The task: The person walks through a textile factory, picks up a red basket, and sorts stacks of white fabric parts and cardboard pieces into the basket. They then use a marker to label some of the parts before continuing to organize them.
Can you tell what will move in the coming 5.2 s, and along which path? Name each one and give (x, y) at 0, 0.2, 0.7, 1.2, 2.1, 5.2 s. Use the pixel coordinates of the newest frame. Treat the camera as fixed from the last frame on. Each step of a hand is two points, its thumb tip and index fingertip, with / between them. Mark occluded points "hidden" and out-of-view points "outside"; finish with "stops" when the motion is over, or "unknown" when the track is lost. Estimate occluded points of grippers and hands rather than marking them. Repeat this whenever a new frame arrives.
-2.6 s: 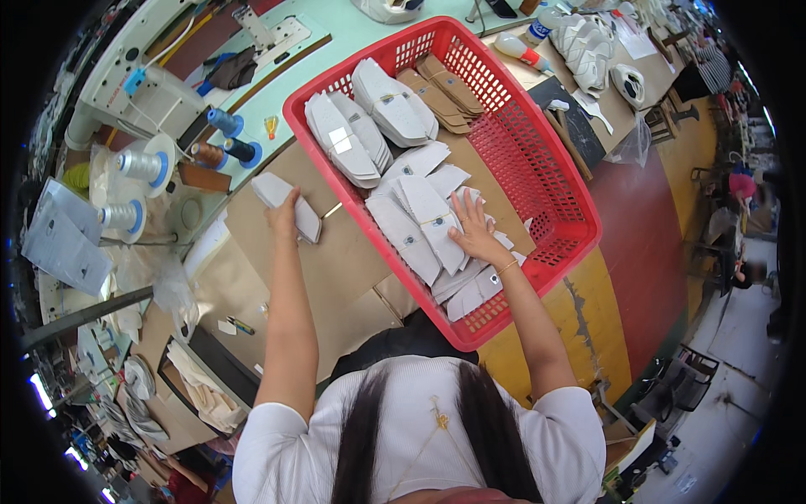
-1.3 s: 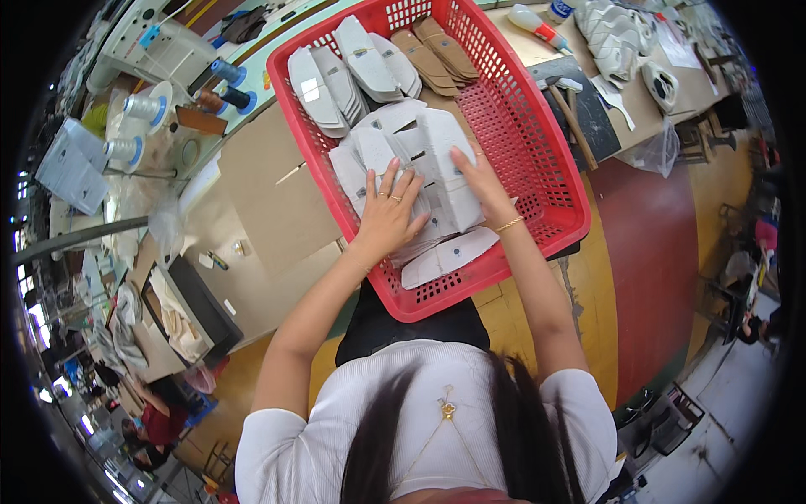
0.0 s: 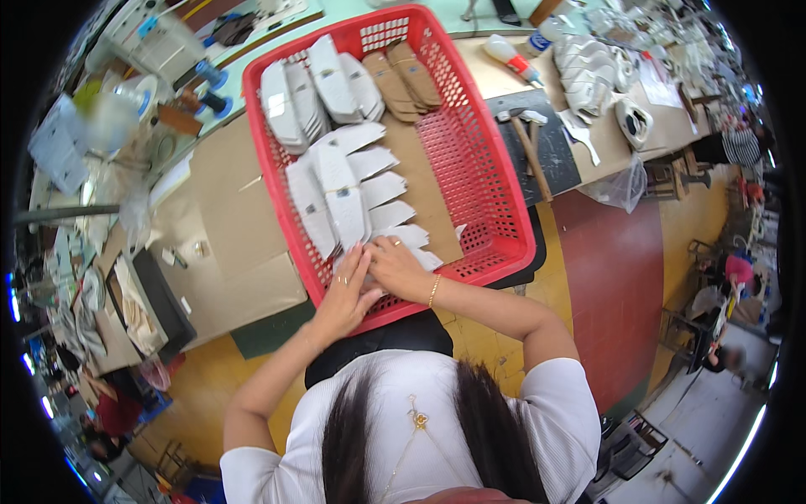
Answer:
left hand: (377, 293)/(368, 252) (384, 301)/(374, 264) (381, 314)/(379, 287) (382, 315)/(378, 292) (380, 310)/(380, 287) (366, 306)/(354, 289)
right hand: (368, 285)/(368, 267) (401, 266)/(392, 244) outside/(516, 1) outside outside (732, 205)/(726, 200)

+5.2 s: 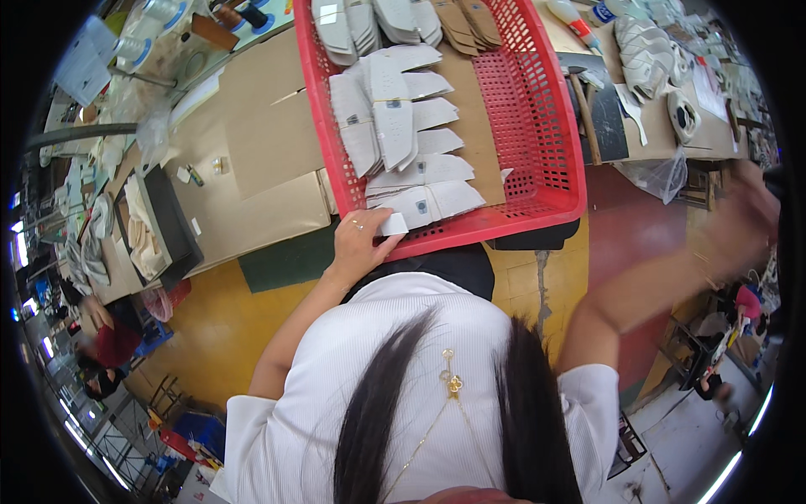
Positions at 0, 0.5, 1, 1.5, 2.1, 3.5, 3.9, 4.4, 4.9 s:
blue and white pen: hidden (554, 155) (502, 172) (507, 142) (444, 78) (479, 149) (483, 147) (482, 163) (483, 161)
small white paper label: (393, 224) (395, 225) (394, 214) (362, 186) (382, 185) (377, 186) (373, 185) (382, 188) (416, 192)
left hand: (399, 235)/(389, 213) (401, 238)/(390, 214) (399, 223)/(387, 202) (369, 201)/(353, 174) (380, 200)/(371, 174) (379, 200)/(369, 174) (376, 201)/(364, 175) (382, 205)/(372, 178) (413, 206)/(410, 176)

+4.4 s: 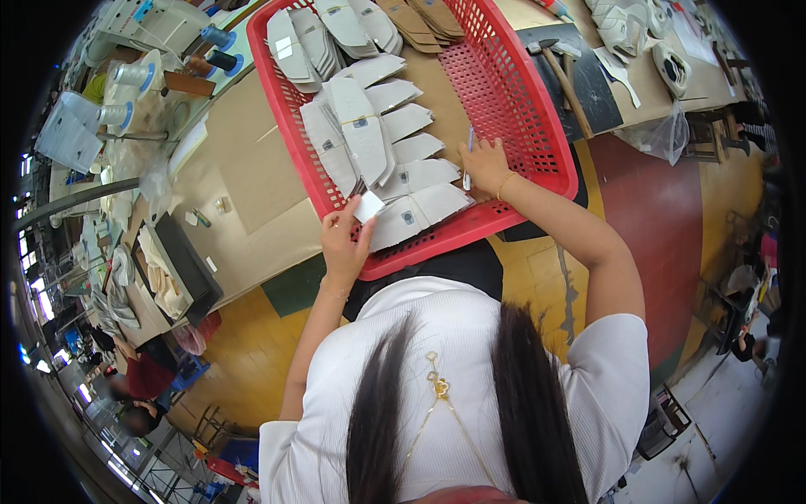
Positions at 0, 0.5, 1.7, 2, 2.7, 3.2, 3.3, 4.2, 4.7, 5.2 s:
blue and white pen: (469, 159) (469, 157) (466, 227) (454, 226) (460, 221) (462, 212) (467, 211) (415, 114) (393, 100) (391, 112)
small white paper label: (366, 207) (395, 205) (361, 221) (362, 226) (359, 224) (361, 225) (366, 224) (369, 103) (363, 103) (365, 118)
left hand: (370, 222)/(355, 199) (397, 220)/(387, 191) (392, 232)/(360, 191) (390, 233)/(358, 198) (388, 234)/(357, 198) (390, 233)/(358, 199) (391, 234)/(361, 199) (349, 129)/(348, 122) (355, 130)/(353, 127) (351, 126)/(349, 120)
right hand: (469, 174)/(464, 151) (473, 167)/(463, 150) (385, 208)/(428, 222) (378, 198)/(419, 218) (380, 194)/(416, 216) (387, 184)/(422, 209) (391, 184)/(424, 209) (386, 97)/(382, 87) (374, 96)/(365, 87) (376, 106)/(358, 86)

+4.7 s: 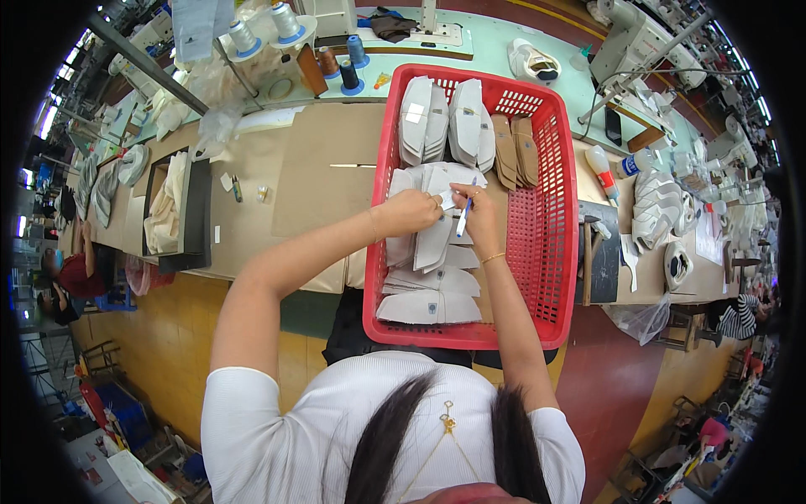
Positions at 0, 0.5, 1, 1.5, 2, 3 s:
blue and white pen: (466, 209) (460, 217) (527, 248) (564, 233) (639, 151) hidden
left hand: (426, 215)/(427, 211) (425, 210)/(426, 204) (407, 279)/(417, 266) (398, 276)/(409, 265) (389, 288)/(401, 277) (401, 277)/(407, 252)
right hand: (454, 197)/(452, 186) (451, 206)/(449, 182) (512, 243)/(543, 226) (557, 228)/(586, 215) (635, 160)/(641, 155) (598, 166)/(604, 160)

